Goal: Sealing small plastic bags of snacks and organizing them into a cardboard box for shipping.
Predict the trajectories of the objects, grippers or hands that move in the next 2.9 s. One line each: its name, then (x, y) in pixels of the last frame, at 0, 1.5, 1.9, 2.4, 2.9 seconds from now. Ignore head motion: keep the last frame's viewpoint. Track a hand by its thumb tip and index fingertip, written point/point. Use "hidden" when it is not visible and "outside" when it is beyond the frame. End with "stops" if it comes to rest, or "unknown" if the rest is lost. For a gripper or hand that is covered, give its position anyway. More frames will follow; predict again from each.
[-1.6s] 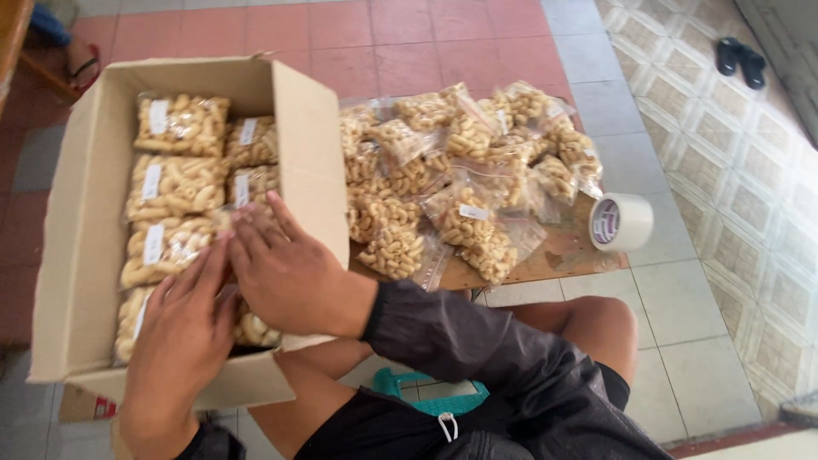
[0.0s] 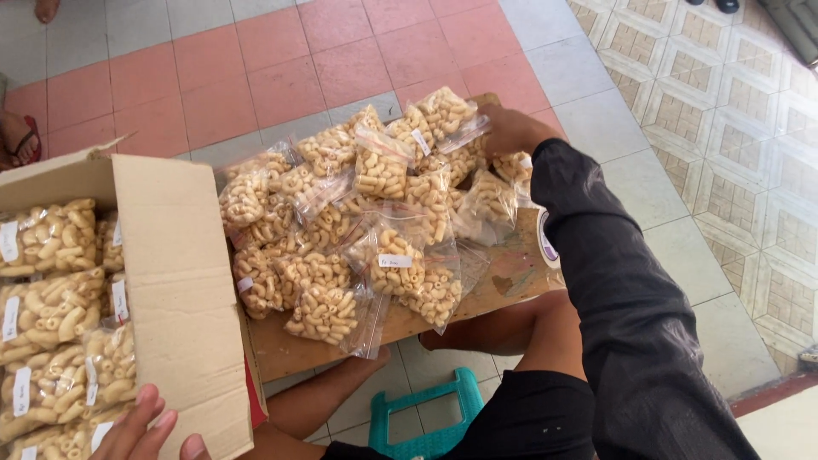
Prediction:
clear zip bag of macaroni snacks: (381, 166) (413, 139) (395, 227) (413, 309) (404, 326)
left hand: (194, 431)/(175, 417) (320, 372)/(324, 341) (383, 337)/(321, 260) (408, 326)/(388, 283) (393, 347)/(383, 305)
right hand: (491, 149)/(478, 112) (435, 95)/(430, 90) (435, 181)/(418, 169) (439, 277)/(432, 243) (425, 335)/(421, 268)

